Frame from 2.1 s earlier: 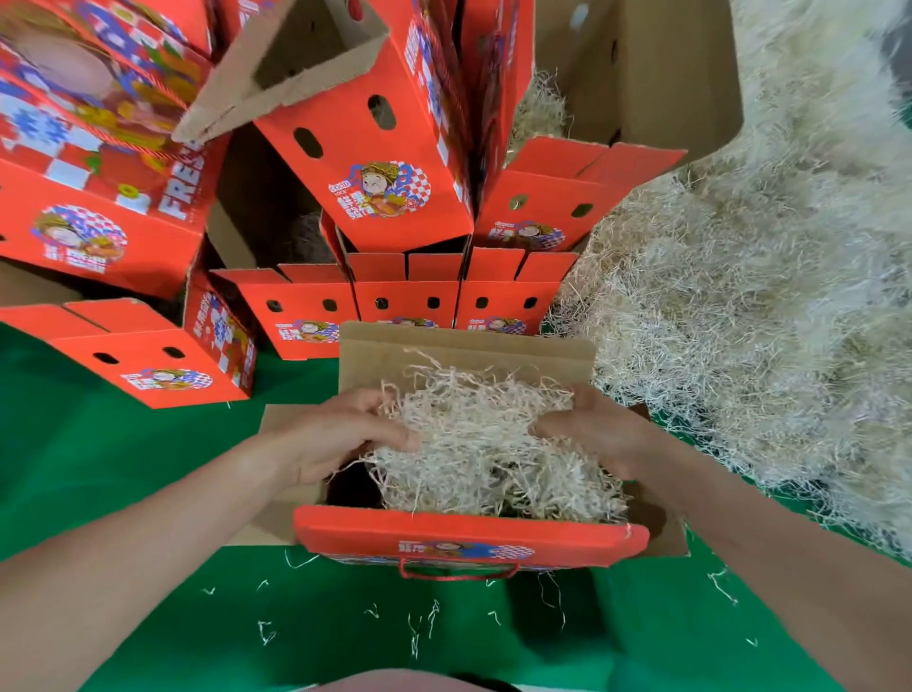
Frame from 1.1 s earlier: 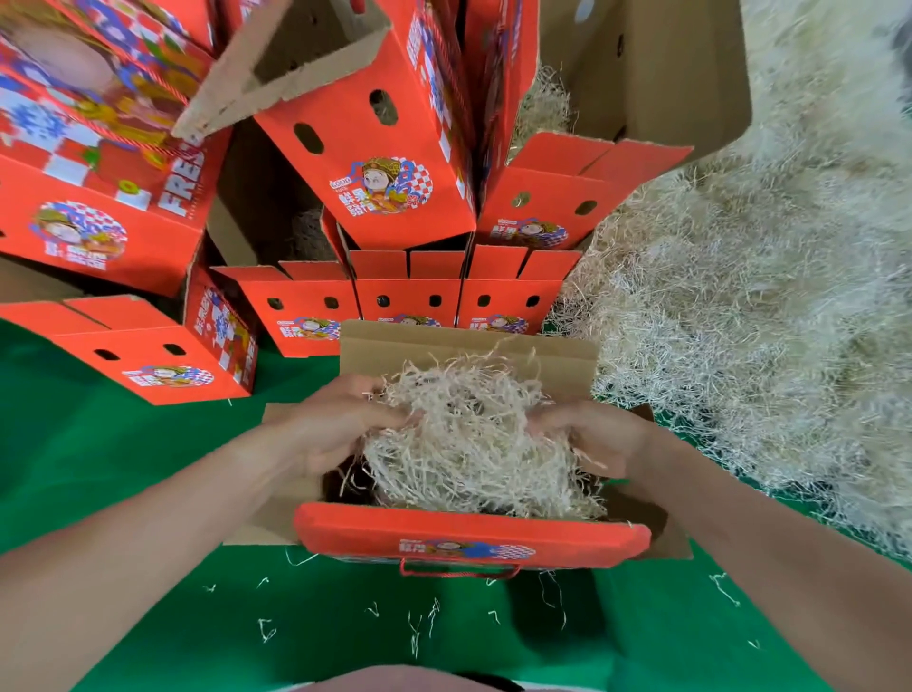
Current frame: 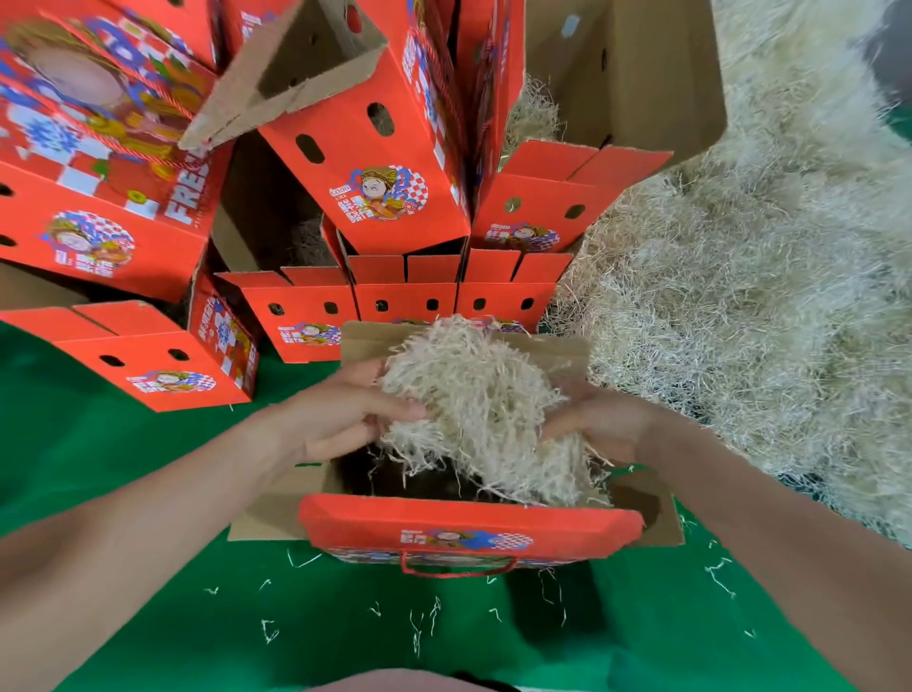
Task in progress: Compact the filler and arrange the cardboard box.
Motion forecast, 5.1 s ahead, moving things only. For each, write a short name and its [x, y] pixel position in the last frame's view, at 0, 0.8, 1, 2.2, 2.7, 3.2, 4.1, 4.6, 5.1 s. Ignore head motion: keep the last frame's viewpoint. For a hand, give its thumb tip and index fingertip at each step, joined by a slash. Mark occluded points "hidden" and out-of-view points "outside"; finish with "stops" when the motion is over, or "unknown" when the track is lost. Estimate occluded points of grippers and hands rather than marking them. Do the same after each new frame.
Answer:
clump of shredded paper filler: [477, 411] [466, 406] [470, 417] [462, 477] [460, 475] [456, 493] [449, 510] [445, 503] [456, 491]
left hand: [423, 425]/[433, 384] [364, 393]/[359, 359] [447, 441]/[431, 397] [384, 466]/[382, 478] [423, 488]/[414, 484] [405, 513]/[401, 519] [482, 505]/[483, 495] [446, 484]/[464, 478] [405, 470]/[414, 475]
right hand: [528, 451]/[536, 381] [548, 442]/[540, 387] [498, 430]/[505, 393] [512, 474]/[518, 475] [521, 515]/[528, 517] [517, 526]/[505, 526] [478, 476]/[477, 482] [478, 499]/[477, 480] [501, 476]/[478, 461]

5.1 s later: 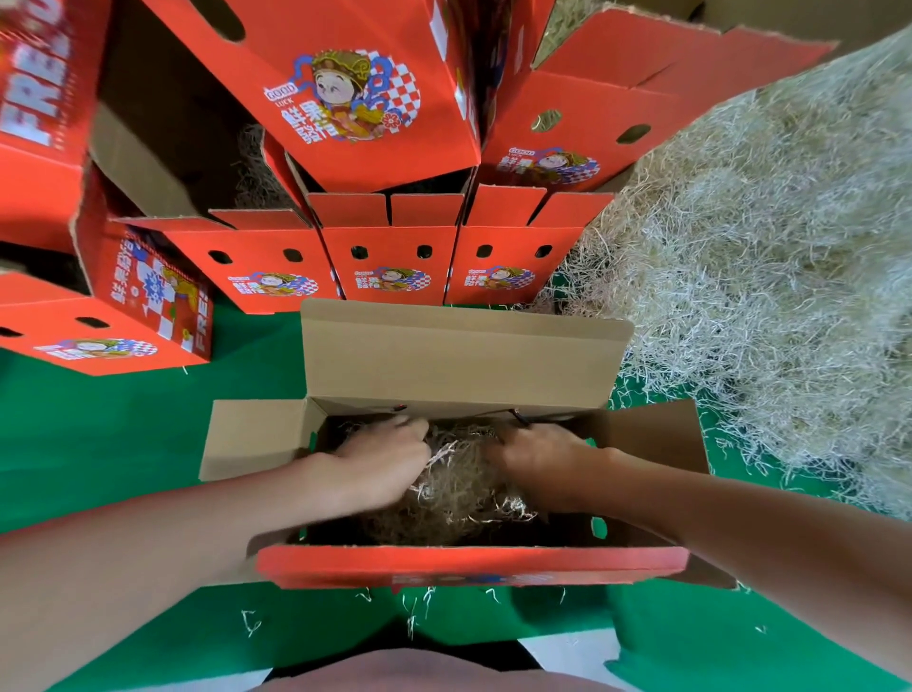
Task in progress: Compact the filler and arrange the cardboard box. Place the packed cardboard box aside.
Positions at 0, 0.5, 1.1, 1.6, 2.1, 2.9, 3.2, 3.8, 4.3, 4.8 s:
red cardboard fruit box with handle: [465, 508] [465, 508] [465, 508] [465, 508] [465, 508] [465, 508] [465, 508] [446, 527] [430, 530] [404, 519]
clump of shredded paper filler: [453, 488] [444, 473] [424, 476] [440, 485] [428, 490] [433, 486] [440, 484] [467, 529] [463, 510] hidden
left hand: [393, 458]/[404, 460] [426, 473]/[426, 475] [370, 508]/[367, 507] [395, 471]/[406, 462] [358, 506]/[355, 506] [380, 469]/[382, 457] [379, 480]/[398, 476] [411, 539]/[398, 546] [370, 528]/[340, 523] [336, 429]/[345, 395]
right hand: [505, 466]/[479, 445] [469, 491]/[457, 483] [473, 503]/[448, 493] [485, 494]/[475, 481] [480, 504]/[445, 499] [487, 493]/[455, 477] [503, 515]/[490, 512] [590, 388]/[625, 291] [553, 371]/[561, 373] [524, 434]/[496, 398]

